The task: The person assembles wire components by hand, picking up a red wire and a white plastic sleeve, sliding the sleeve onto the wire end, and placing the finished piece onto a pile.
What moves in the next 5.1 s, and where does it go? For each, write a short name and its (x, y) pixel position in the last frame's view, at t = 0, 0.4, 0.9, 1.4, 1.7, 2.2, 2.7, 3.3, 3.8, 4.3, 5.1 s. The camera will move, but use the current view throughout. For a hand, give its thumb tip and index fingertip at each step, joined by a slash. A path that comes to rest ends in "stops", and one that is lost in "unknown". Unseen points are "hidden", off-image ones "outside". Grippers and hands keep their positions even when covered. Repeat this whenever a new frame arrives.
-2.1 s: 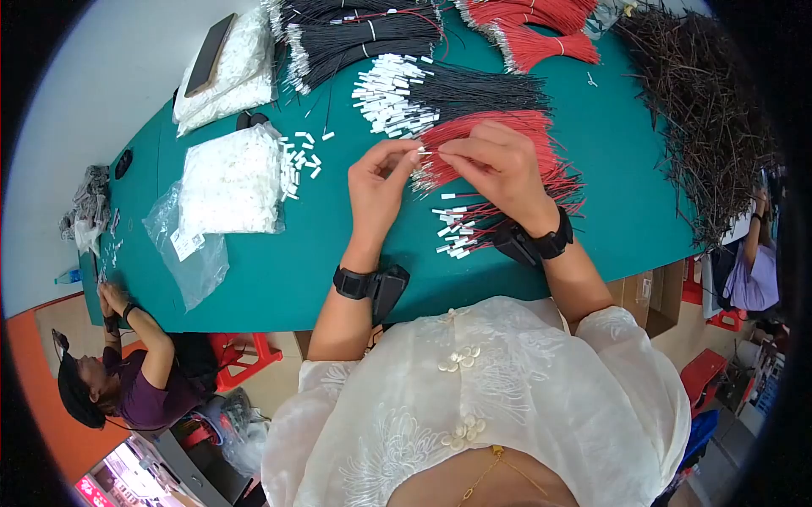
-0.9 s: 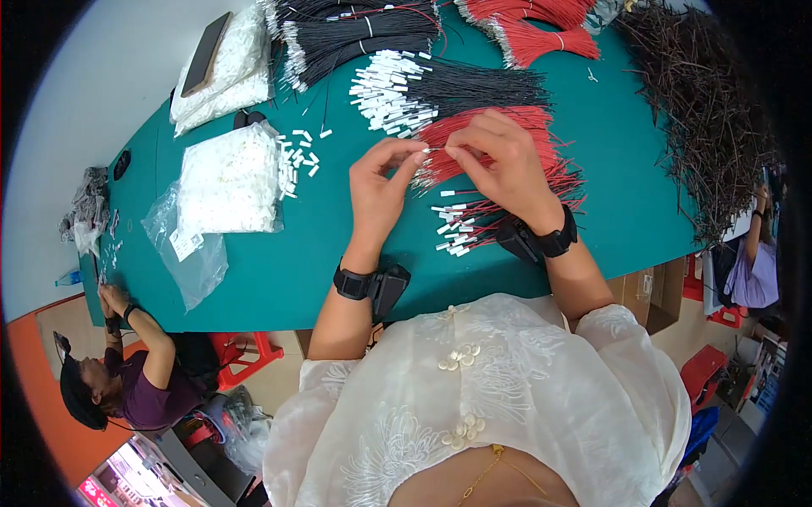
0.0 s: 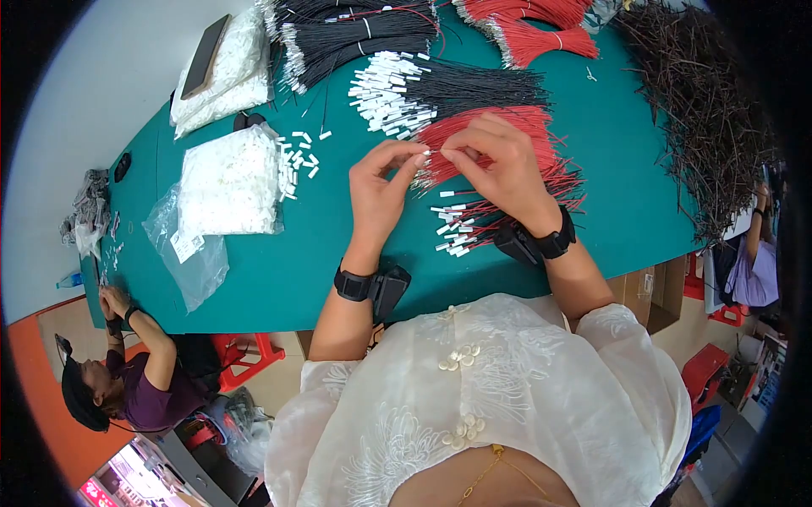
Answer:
white connector sleeve on black wire: (426, 152) (428, 155) (428, 157) (431, 160) (432, 163) (446, 187) stops
red wire: (444, 151) (445, 152) (444, 156) (442, 157) (485, 158) hidden hidden hidden hidden hidden hidden
white connector sleeve on black wire: hidden hidden hidden hidden hidden (404, 138) (413, 144) (421, 149) (422, 149) (428, 154) (433, 158)
left hand: (423, 158)/(423, 149) (425, 160)/(426, 152) (426, 162)/(426, 153) (428, 162)/(429, 154) (427, 169)/(426, 158) (398, 144)/(395, 132) (406, 148)/(406, 139) (417, 154)/(417, 145) (416, 153)/(417, 146) (423, 158)/(422, 151) (428, 162)/(428, 155)
right hand: (450, 152)/(451, 146) (452, 153)/(453, 147) (448, 158)/(451, 153) (444, 158)/(448, 152) (473, 166)/(473, 156) (447, 159)/(447, 150) (446, 155)/(449, 146) (457, 148)/(459, 140) (458, 150)/(456, 142) (457, 154)/(454, 145) (451, 160)/(450, 153)

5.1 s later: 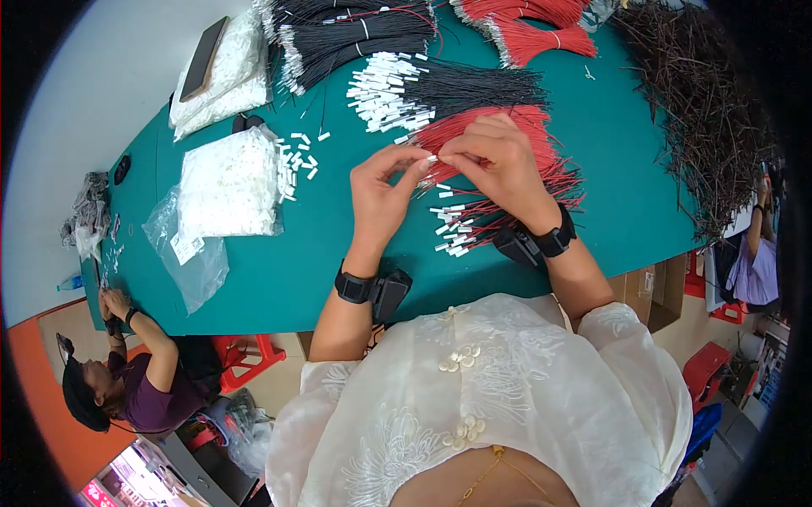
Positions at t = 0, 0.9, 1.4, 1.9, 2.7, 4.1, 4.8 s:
white connector sleeve on black wire: (401, 139) (401, 139) (404, 140) (419, 149) (416, 152) (426, 161) (429, 157)
left hand: (427, 162)/(426, 155) (394, 147)/(393, 140) (397, 145)/(396, 138) (414, 156)/(410, 143) (416, 159)/(411, 144) (424, 166)/(421, 155) (426, 163)/(423, 151)
right hand: (449, 160)/(448, 153) (460, 173)/(461, 160) (448, 156)/(445, 148) (455, 151)/(453, 141) (454, 151)/(456, 141) (451, 158)/(451, 151) (448, 155)/(448, 145)

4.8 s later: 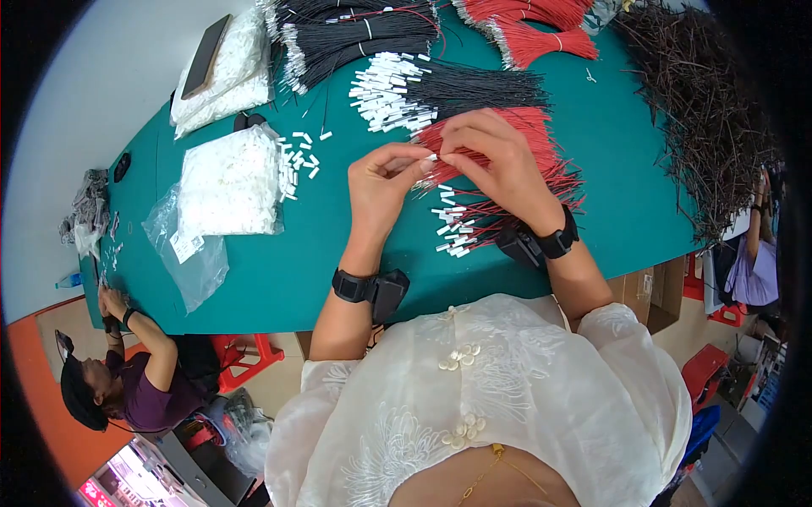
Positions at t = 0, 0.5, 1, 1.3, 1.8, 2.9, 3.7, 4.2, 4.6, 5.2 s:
white connector sleeve on black wire: hidden hidden (395, 135) (413, 144) (422, 150) (427, 154) (435, 162) hidden hidden hidden
white connector sleeve on black wire: hidden hidden hidden hidden (379, 139) (379, 139) (379, 139) (382, 142) (384, 145) (413, 145)
left hand: (428, 164)/(425, 152) (372, 133)/(369, 126) (388, 141)/(385, 133) (408, 147)/(410, 138) (419, 154)/(420, 144) (423, 157)/(424, 146) (430, 165)/(433, 156) (403, 150)/(401, 140) (378, 147)/(375, 139) (404, 146)/(410, 138)
right hand: (451, 155)/(450, 146) (465, 169)/(466, 160) (452, 155)/(454, 146) (450, 154)/(450, 145) (458, 151)/(462, 145) (460, 157)/(460, 148) (451, 168)/(452, 160) (477, 175)/(477, 162) (460, 161)/(459, 147) (459, 151)/(454, 139)

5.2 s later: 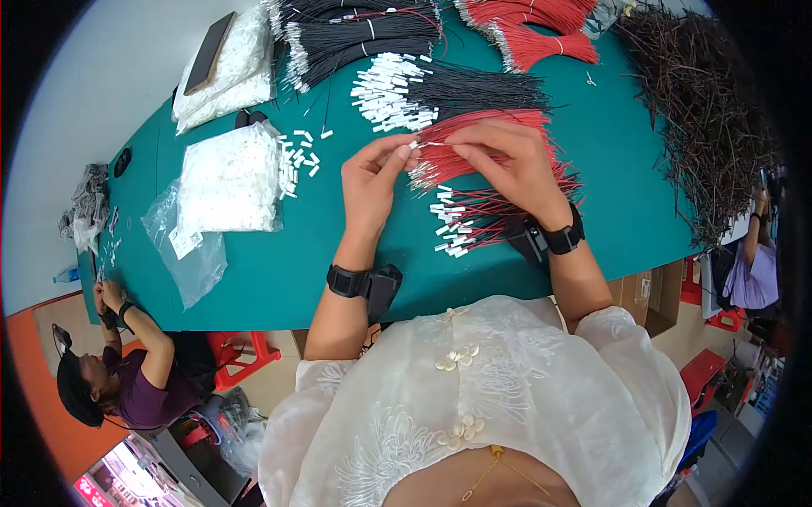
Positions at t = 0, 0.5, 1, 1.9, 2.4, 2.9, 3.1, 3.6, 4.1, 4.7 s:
white connector sleeve on black wire: (414, 144) (428, 153) (430, 155) (438, 165) (445, 189) hidden hidden hidden hidden hidden
red wire: (454, 144) (451, 150) (450, 151) (449, 164) (493, 194) hidden hidden hidden hidden hidden
white connector sleeve on black wire: hidden hidden hidden hidden hidden (387, 133) (398, 137) (415, 145) (420, 147) (423, 149)
left hand: (405, 146)/(410, 138) (420, 155)/(426, 148) (422, 157)/(428, 150) (431, 166)/(434, 158) (400, 148)/(395, 133) (384, 143)/(378, 133) (394, 141)/(393, 134) (408, 149)/(410, 141) (414, 151)/(415, 145) (418, 153)/(419, 146)
right hand: (459, 150)/(455, 139) (460, 157)/(453, 143) (459, 159)/(454, 147) (451, 173)/(452, 161) (482, 186)/(488, 176) (453, 162)/(455, 148) (455, 161)/(456, 151) (457, 163)/(457, 157) (454, 153)/(456, 143) (453, 156)/(454, 145)

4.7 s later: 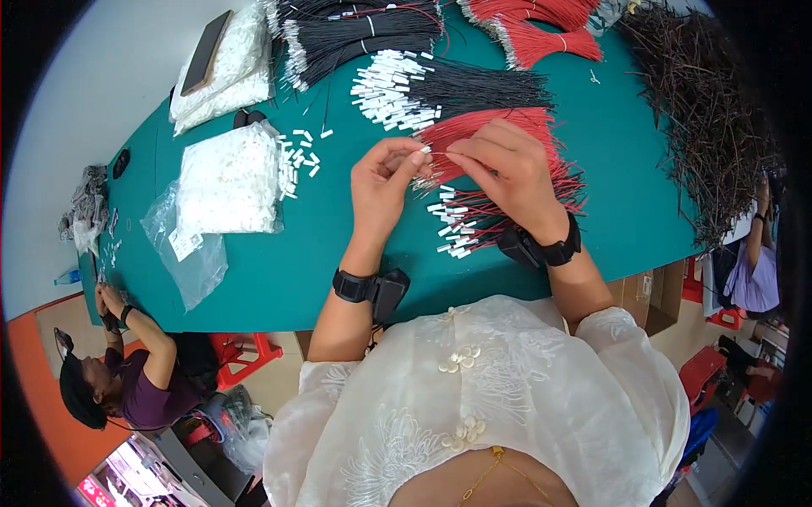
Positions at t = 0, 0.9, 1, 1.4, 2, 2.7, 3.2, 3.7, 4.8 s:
white connector sleeve on black wire: (425, 150) (436, 158) (437, 158) (437, 160) (438, 160) (439, 164) (447, 188) (447, 188) hidden
white connector sleeve on black wire: hidden hidden hidden hidden hidden hidden hidden (406, 135) (420, 149)
left hand: (420, 153)/(421, 146) (431, 161)/(432, 154) (432, 162)/(432, 157) (431, 163)/(431, 158) (432, 165)/(434, 159) (434, 164)/(434, 156) (396, 139)/(393, 128) (402, 142)/(400, 131) (406, 145)/(418, 143)
right hand: (456, 158)/(457, 147) (459, 160)/(458, 151) (459, 161)/(457, 150) (458, 164)/(457, 153) (460, 164)/(458, 154) (453, 168)/(454, 159) (475, 167)/(478, 158) (461, 160)/(462, 148) (455, 150)/(456, 142)

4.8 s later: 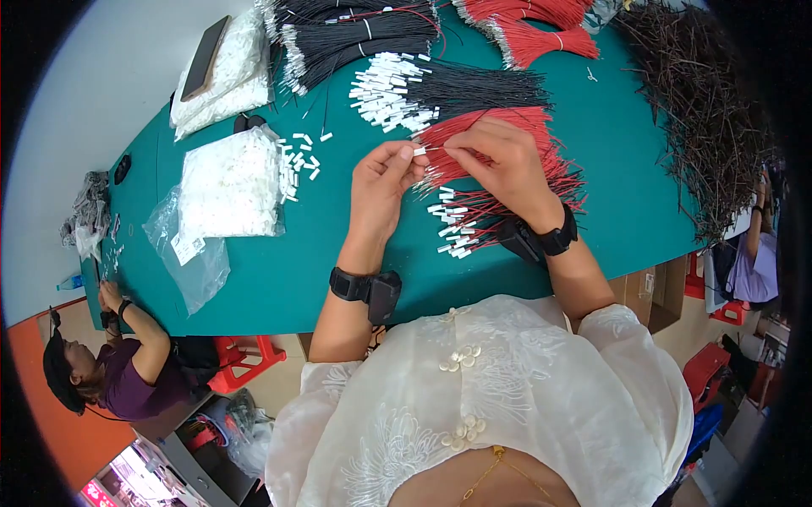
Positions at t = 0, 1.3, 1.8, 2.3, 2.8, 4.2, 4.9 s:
white connector sleeve on black wire: (419, 151) (431, 157) (434, 157) (435, 161) (435, 161) hidden hidden
left hand: (404, 147)/(417, 144) (420, 155)/(427, 149) (429, 158)/(432, 152) (429, 161)/(432, 155) (428, 162)/(430, 157) (456, 203)/(457, 194) (414, 158)/(410, 153)
right hand: (453, 151)/(454, 143) (450, 155)/(451, 147) (454, 158)/(453, 149) (453, 166)/(452, 159) (449, 165)/(446, 156) (497, 181)/(498, 170) (484, 163)/(486, 157)

